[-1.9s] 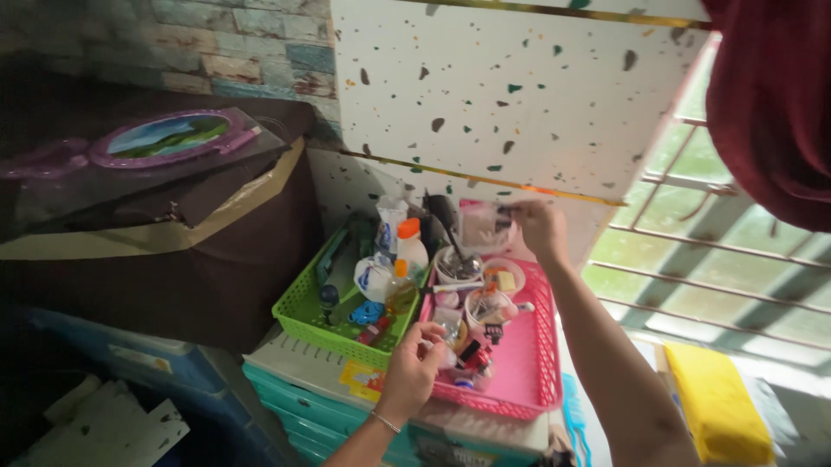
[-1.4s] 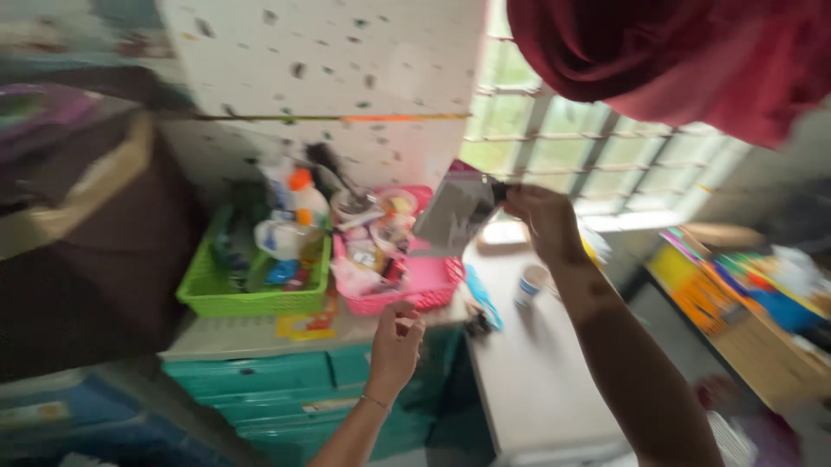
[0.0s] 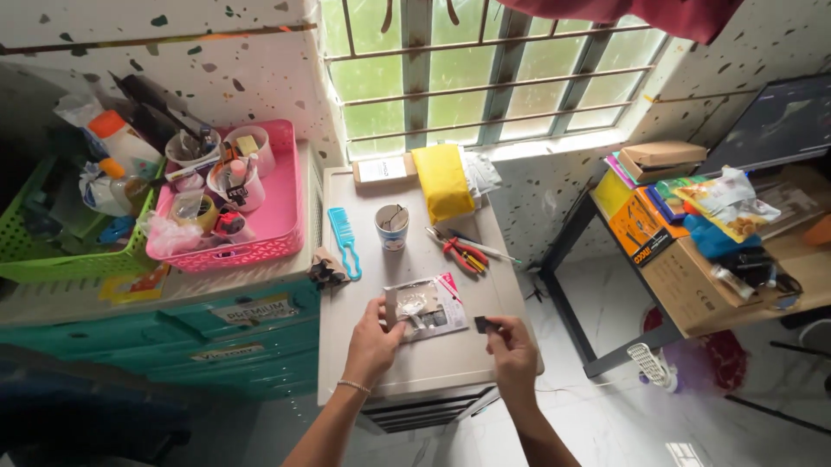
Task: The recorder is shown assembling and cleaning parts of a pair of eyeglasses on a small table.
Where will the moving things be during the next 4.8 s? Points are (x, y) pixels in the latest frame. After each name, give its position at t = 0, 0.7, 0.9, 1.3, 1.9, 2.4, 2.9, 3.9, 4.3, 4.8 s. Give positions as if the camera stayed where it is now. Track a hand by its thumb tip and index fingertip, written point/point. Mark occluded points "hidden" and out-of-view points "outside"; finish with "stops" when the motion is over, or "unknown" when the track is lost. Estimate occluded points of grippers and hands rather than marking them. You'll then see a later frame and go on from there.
pink and white blister package: (426, 309) (442, 326) (447, 326) (457, 327) (455, 328) (432, 324) (435, 334) (441, 341) (450, 339) (450, 339)
small black memory card adapter: (483, 324) (479, 332) (480, 328) (478, 326) (476, 327) (493, 328) (492, 324) (498, 307) (436, 325) (424, 325)
left hand: (403, 323)/(391, 302) (407, 343)/(411, 304) (424, 348)/(417, 301) (434, 323)/(419, 302) (433, 325)/(421, 303) (405, 310)/(401, 294) (433, 310)/(427, 292) (473, 356)/(482, 342) (420, 325)/(418, 307) (409, 318)/(408, 297)
right hand: (490, 330)/(489, 321) (489, 336)/(484, 327) (490, 331)/(485, 325) (488, 327)/(483, 323) (485, 328)/(481, 322) (503, 329)/(498, 322) (504, 326)/(501, 318) (509, 314)/(511, 304) (440, 350)/(432, 334) (436, 336)/(436, 315)

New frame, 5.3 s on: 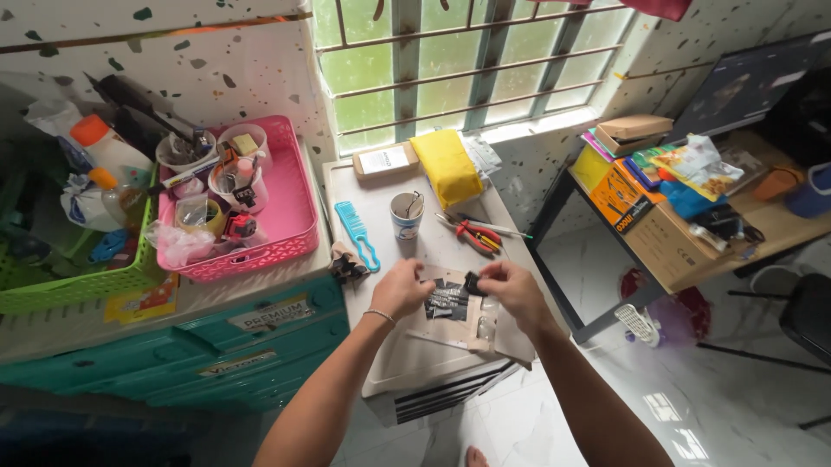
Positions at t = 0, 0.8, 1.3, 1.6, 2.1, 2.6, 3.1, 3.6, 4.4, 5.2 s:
small black memory card adapter: (474, 283) (464, 292) (463, 288) (468, 278) (461, 280) (444, 275) (441, 277) (430, 278) stops
left hand: (432, 279)/(420, 263) (434, 311)/(417, 272) (428, 284)/(427, 280) (424, 286)/(429, 276) (425, 289)/(433, 279) (437, 284)/(437, 274) (432, 283)/(437, 276) (433, 284)/(437, 274) (431, 288)/(430, 272) (434, 292)/(429, 273)
right hand: (481, 283)/(479, 274) (469, 290)/(467, 284) (467, 285)/(466, 283) (476, 274)/(472, 270) (469, 274)/(466, 270) (449, 269)/(447, 267) (446, 266)/(442, 266) (437, 270)/(436, 265) (441, 303)/(453, 299) (444, 318)/(454, 323)

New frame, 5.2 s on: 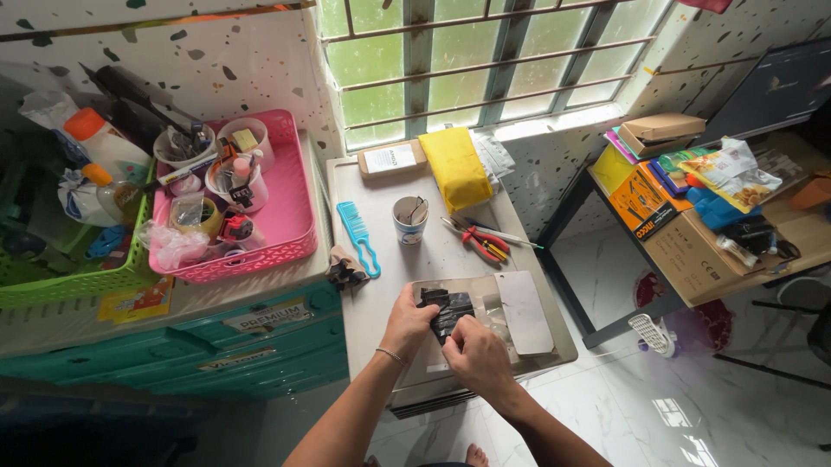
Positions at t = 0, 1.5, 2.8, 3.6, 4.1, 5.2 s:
left hand: (438, 308)/(434, 286) (442, 306)/(441, 286) (436, 293)/(436, 287) stops
right hand: (447, 339)/(458, 345) (465, 288)/(466, 288) (444, 279)/(446, 281) (445, 280)/(447, 277) (445, 283)/(451, 282) (442, 288)/(444, 283)

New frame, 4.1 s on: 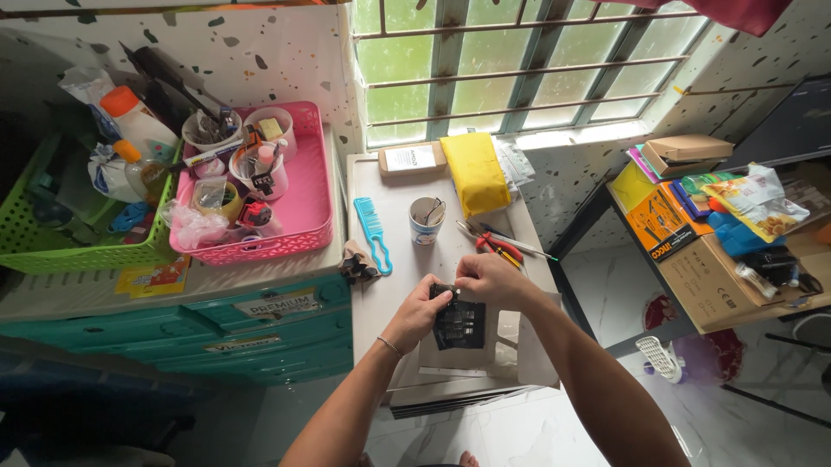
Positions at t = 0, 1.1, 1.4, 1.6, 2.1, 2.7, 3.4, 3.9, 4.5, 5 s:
right hand: (457, 284)/(464, 283) (455, 289)/(457, 283) (456, 288)/(459, 286) (454, 285)/(458, 284) (457, 283)/(459, 284) (453, 277)/(451, 280) (451, 280)/(452, 280) (452, 282)/(454, 285) (452, 275)/(452, 277) (457, 264)/(458, 264)

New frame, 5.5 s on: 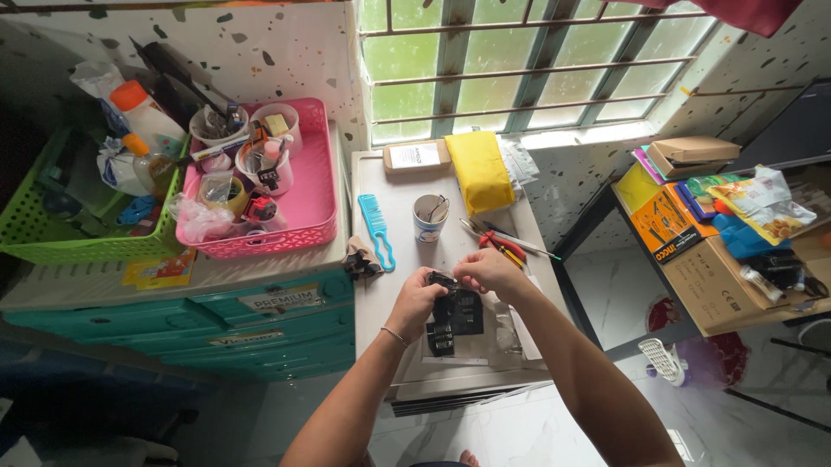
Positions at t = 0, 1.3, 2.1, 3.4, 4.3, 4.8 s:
left hand: (445, 288)/(445, 278) (435, 273)/(432, 269) (431, 283)/(436, 279) (439, 301)/(432, 276) stops
right hand: (456, 272)/(457, 277) (449, 325)/(457, 320) (454, 313)/(459, 317) (458, 305)/(462, 302) (461, 292)/(463, 290) (460, 297)/(456, 290)

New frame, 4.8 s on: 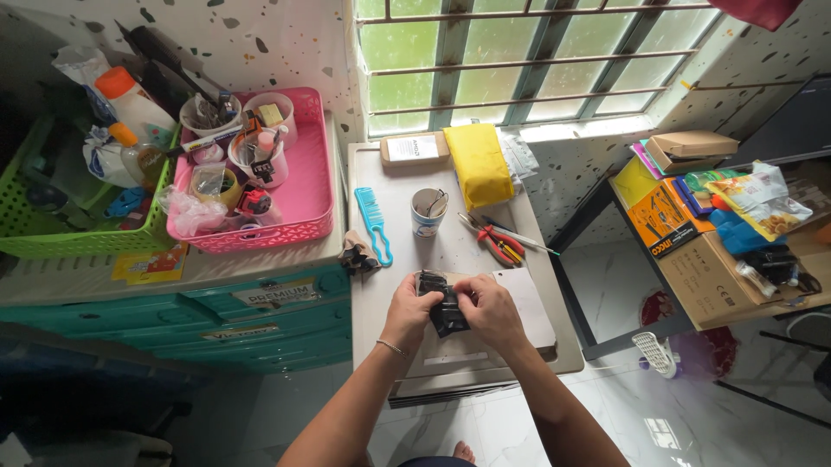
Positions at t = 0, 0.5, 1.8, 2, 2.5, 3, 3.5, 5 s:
pink and white blister package: (483, 317) (484, 317) (485, 320) (485, 321) (486, 320) (479, 302) (482, 290) (450, 290)
small black memory card adapter: (432, 282) (436, 283) (437, 283) (439, 283) (439, 284) (428, 267) (420, 262) hidden
left hand: (442, 293)/(437, 276) (441, 294)/(436, 276) (442, 291)/(438, 277) (441, 293)/(439, 280) (441, 296)/(441, 279) (438, 283)/(434, 263) (432, 274)/(428, 262) (425, 268)/(450, 262)
right hand: (461, 296)/(457, 288) (453, 297)/(453, 291) (456, 295)/(457, 291) (458, 292)/(459, 290) (459, 290)/(459, 289) (537, 273)/(546, 260) (551, 273)/(535, 268) (487, 284)/(480, 281)

